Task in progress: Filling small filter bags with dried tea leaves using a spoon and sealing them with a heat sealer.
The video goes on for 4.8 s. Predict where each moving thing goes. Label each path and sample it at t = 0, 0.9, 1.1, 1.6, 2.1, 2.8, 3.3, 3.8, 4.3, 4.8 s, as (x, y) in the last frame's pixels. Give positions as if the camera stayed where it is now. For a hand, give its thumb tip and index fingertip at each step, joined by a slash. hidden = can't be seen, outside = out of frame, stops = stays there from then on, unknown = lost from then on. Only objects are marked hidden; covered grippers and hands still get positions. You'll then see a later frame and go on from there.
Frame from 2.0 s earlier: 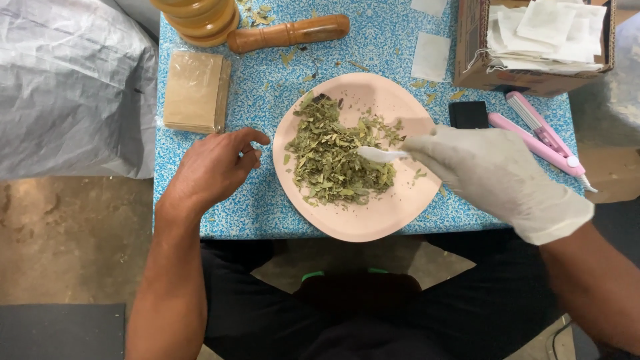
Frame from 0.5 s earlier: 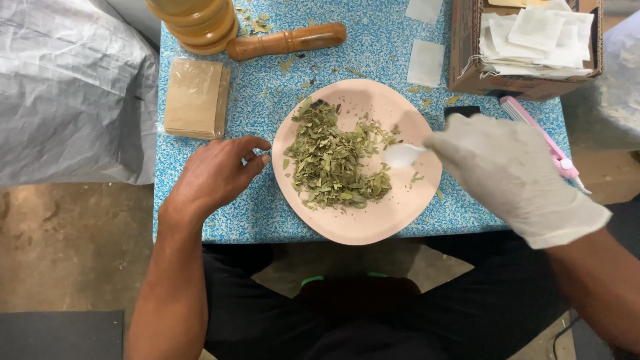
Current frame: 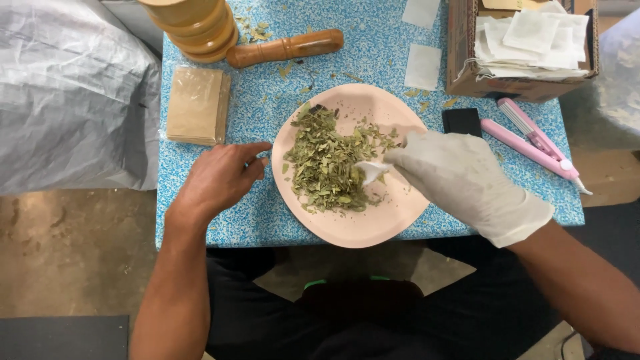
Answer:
white plastic spoon: (378, 169) (363, 142) (330, 116) (329, 140) (343, 137) (379, 127) (389, 145) (369, 161) (369, 128) (354, 119)
pile of dried tea leaves: (330, 167) (335, 169) (335, 171) (334, 175) (339, 176) (343, 175) stops
left hand: (263, 161)/(271, 148) (267, 153)/(280, 131) (269, 149)/(281, 129) (269, 145)/(283, 126) (269, 144)/(281, 124) (269, 143)/(280, 124) (267, 143)/(278, 122) (271, 142)/(279, 120) (267, 144)/(279, 118) (266, 145)/(279, 119)
right hand: (401, 163)/(392, 161) (389, 137)/(379, 142) (362, 116)/(346, 115) (351, 127)/(337, 132) (366, 129)/(351, 128) (404, 122)/(387, 121) (413, 145)/(400, 139) (410, 155)/(385, 153) (394, 129)/(381, 126) (385, 118)/(376, 115)

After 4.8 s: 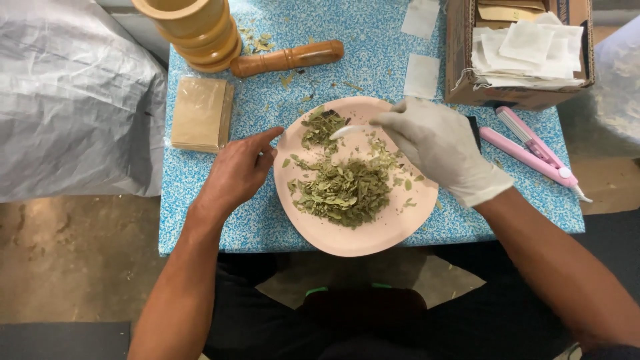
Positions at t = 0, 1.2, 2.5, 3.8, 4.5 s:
white plastic spoon: (355, 128) (337, 146) (382, 135) (375, 187) (360, 174)
right hand: (385, 127)/(377, 124) (360, 136)/(343, 139) (406, 136)/(387, 119) (409, 184)/(392, 177) (404, 167)/(380, 166)

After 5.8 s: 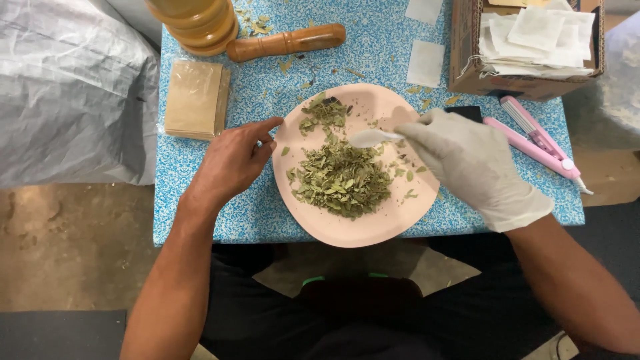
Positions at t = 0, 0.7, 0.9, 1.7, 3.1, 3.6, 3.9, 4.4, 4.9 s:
white plastic spoon: (380, 137) (387, 179) (375, 175) (389, 146) (411, 153) stops
small white filter bag: (426, 63) (426, 63) (426, 63) (426, 63) (426, 63) (421, 62) (415, 48) (364, 114) (357, 129)
left hand: (270, 144)/(282, 119) (271, 143)/(283, 119) (272, 143)/(283, 118) (274, 144)/(283, 119) (275, 140)/(281, 117) (274, 138)/(279, 113) (269, 122)/(274, 104) (376, 132)/(375, 81) (363, 112)/(365, 111)
right hand: (406, 141)/(397, 129) (418, 175)/(399, 168) (407, 167)/(384, 163) (412, 149)/(400, 135) (433, 113)/(445, 120) (432, 59)/(432, 63) (430, 36)/(444, 61) (374, 120)/(365, 116) (380, 119)/(372, 121)

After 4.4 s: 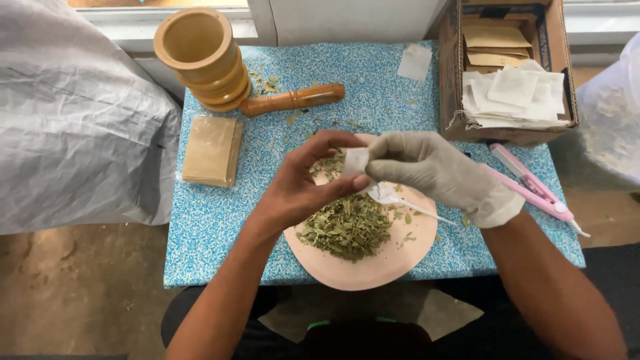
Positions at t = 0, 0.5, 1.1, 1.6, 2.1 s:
small white filter bag: (357, 165) (352, 177) (349, 181) (354, 175) (356, 167)
left hand: (366, 183)/(364, 139) (355, 165)/(358, 163) (353, 168)/(356, 162) (351, 174)/(353, 147) (342, 169)/(347, 143)
right hand: (366, 171)/(358, 167) (373, 169)/(366, 170) (365, 180)/(355, 161) (374, 174)/(367, 171) (374, 180)/(378, 159)

